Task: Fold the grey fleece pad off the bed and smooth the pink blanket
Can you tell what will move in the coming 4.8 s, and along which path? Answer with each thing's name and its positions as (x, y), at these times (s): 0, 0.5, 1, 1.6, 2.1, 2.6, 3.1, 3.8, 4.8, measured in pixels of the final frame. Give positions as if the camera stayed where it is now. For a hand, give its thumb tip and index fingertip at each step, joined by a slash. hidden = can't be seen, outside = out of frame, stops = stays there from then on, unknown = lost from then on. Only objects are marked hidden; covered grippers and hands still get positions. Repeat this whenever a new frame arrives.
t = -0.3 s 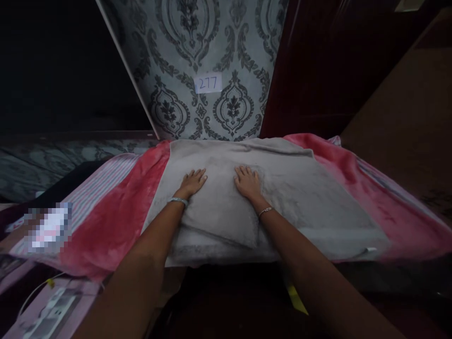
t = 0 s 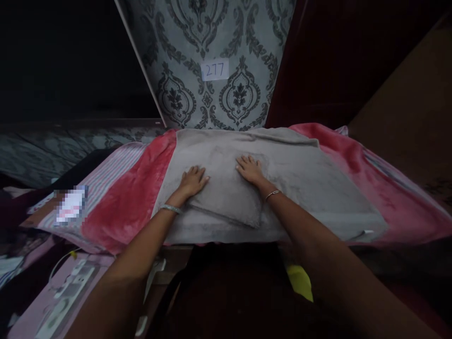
small folded grey fleece cloth: (227, 186) (227, 186) (227, 186) (228, 183) (229, 183) (229, 183) (200, 195) (200, 192) (233, 192)
left hand: (208, 179)/(205, 170) (213, 191)/(212, 178) (190, 178)/(190, 176) (199, 174)/(199, 175) (188, 180)/(190, 180) (206, 192)/(202, 186) (162, 197)/(162, 193) (168, 178)/(164, 174) (200, 176)/(195, 171)
right hand: (236, 168)/(235, 161) (230, 223)/(223, 207) (264, 193)/(262, 181) (259, 182)/(259, 181) (258, 184)/(259, 180) (256, 182)/(257, 178) (254, 171)/(253, 169) (237, 158)/(240, 158) (264, 179)/(269, 180)

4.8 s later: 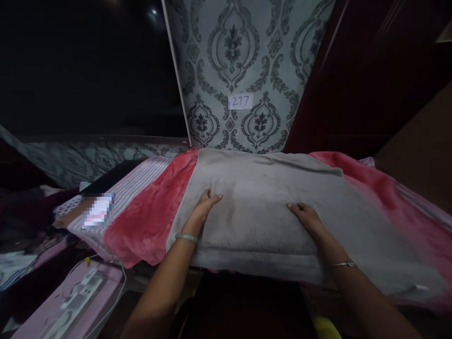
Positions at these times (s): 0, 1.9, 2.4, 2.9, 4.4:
left hand: (222, 195)/(216, 189) (213, 199)/(211, 194) unknown
right hand: (286, 204)/(291, 205) (287, 201)/(289, 199) (285, 200)/(291, 206) (286, 200)/(287, 205) (283, 184)/(286, 186)

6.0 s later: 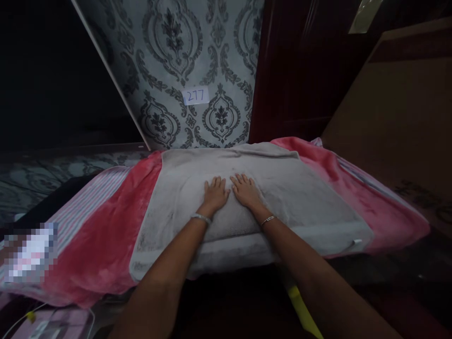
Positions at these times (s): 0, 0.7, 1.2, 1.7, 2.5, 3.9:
left hand: (227, 189)/(224, 179) (185, 192)/(177, 185) (235, 223)/(225, 206) (190, 212)/(187, 201) (187, 185)/(181, 183) (235, 225)/(230, 206)
right hand: (233, 186)/(230, 177) (234, 186)/(231, 178) (237, 204)/(233, 192) (237, 195)/(235, 183) (225, 184)/(225, 176) (233, 207)/(231, 195)

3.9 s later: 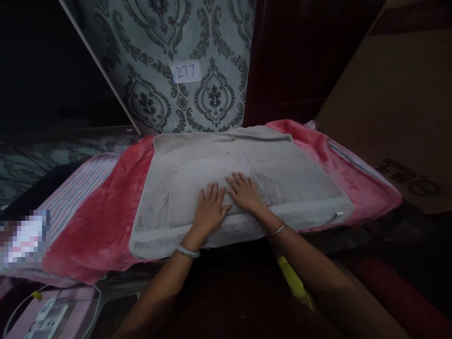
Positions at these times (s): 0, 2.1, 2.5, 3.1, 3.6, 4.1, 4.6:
small folded grey fleece cloth: (212, 186) (213, 107) (208, 176) stops
left hand: (229, 205)/(224, 189) (214, 88)/(219, 83) (204, 206)/(212, 203) (196, 210)/(206, 199) (197, 213)/(199, 203) (201, 210)/(204, 203) (193, 206)/(197, 208)
right hand: (227, 189)/(225, 178) (230, 112)/(212, 112) (244, 169)/(234, 170) (242, 187)/(239, 176) (236, 191)/(239, 196) (228, 210)/(221, 195) (236, 200)/(222, 196)

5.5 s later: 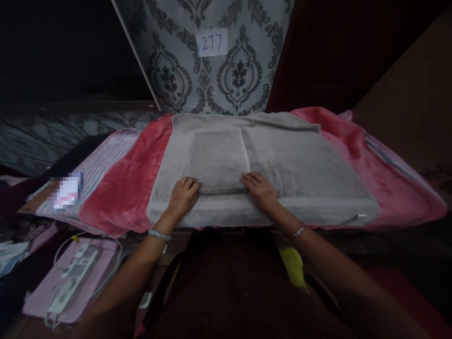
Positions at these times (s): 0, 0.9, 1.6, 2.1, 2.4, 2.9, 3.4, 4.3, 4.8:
small folded grey fleece cloth: (221, 162) (221, 162) (221, 162) (221, 162) (222, 160) (200, 184) (198, 186) (226, 171) (229, 174)
left hand: (194, 191)/(200, 188) (208, 192)/(213, 189) (217, 185)/(220, 176) (191, 191)/(187, 192) (216, 177)/(213, 174) (169, 192)/(164, 185) (172, 200)/(163, 191) (192, 168)/(188, 160) (212, 170)/(206, 157)
right hand: (250, 186)/(238, 180) (243, 189)/(235, 185) (236, 179)/(232, 170) (255, 174)/(254, 163) (251, 174)/(250, 160) (254, 182)/(254, 167) (221, 148)/(222, 150) (266, 170)/(267, 165) (220, 165)/(221, 151)

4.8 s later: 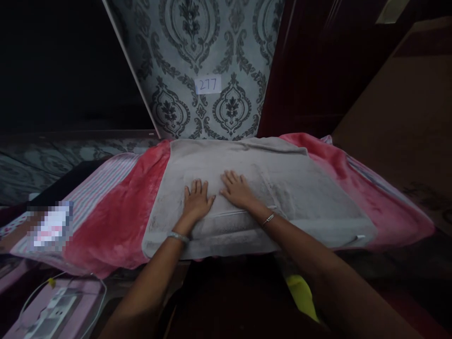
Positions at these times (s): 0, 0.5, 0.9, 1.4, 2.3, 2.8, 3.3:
left hand: (212, 195)/(205, 181) (212, 197)/(207, 184) (233, 188)/(230, 176) (216, 194)/(205, 182) (214, 178)/(207, 171) (219, 193)/(212, 181) (211, 213)/(201, 198)
right hand: (220, 189)/(220, 175) (242, 185)/(243, 174) (247, 184)/(243, 173) (246, 188)/(242, 177) (238, 176)/(234, 169) (242, 183)/(239, 172) (243, 196)/(239, 184)

